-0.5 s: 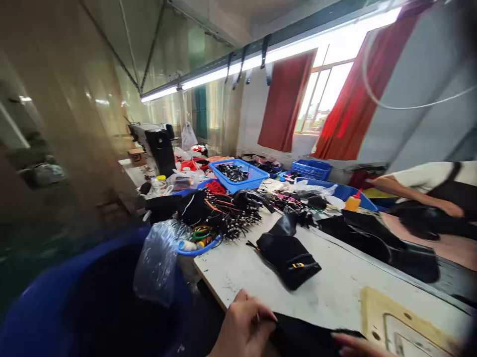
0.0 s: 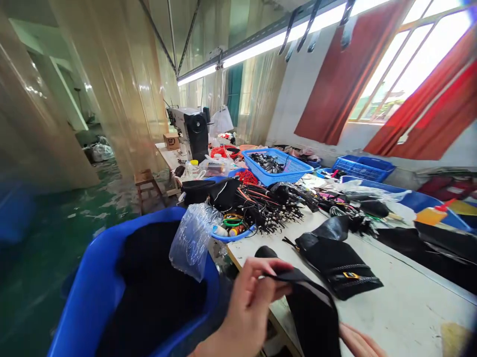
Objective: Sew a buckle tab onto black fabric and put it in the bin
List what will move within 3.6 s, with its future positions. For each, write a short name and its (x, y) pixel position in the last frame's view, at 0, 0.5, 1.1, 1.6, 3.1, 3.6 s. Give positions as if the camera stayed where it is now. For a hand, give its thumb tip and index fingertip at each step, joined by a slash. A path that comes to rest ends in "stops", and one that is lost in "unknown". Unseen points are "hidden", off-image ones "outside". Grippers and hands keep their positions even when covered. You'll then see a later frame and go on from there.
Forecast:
black fabric piece: (312, 312) (168, 294) (137, 313) (158, 291) (127, 328) (141, 328)
left hand: (271, 274)/(274, 277) (123, 261)/(117, 257) (80, 345)/(88, 317) (138, 278)/(147, 276) (79, 348)/(74, 335) (89, 352)/(93, 342)

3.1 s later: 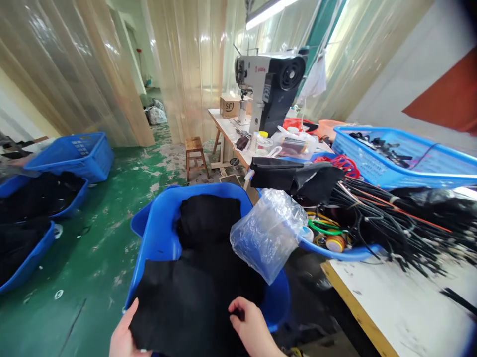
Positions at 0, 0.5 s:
black fabric piece: (186, 305) (201, 314)
left hand: (147, 309)/(142, 291) (156, 319)/(157, 304)
right hand: (235, 321)/(229, 309) (255, 308)/(242, 278)

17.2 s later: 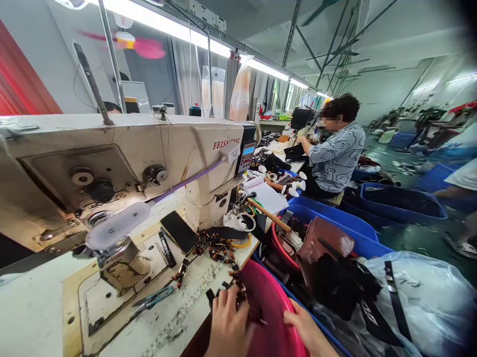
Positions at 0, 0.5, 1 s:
pink plastic basket: (265, 312) (257, 307) (253, 299)
pile of buckle tabs: (227, 278) (230, 293) (234, 288)
left hand: (251, 318)/(248, 307) (208, 287)/(214, 284) (225, 251)/(220, 241)

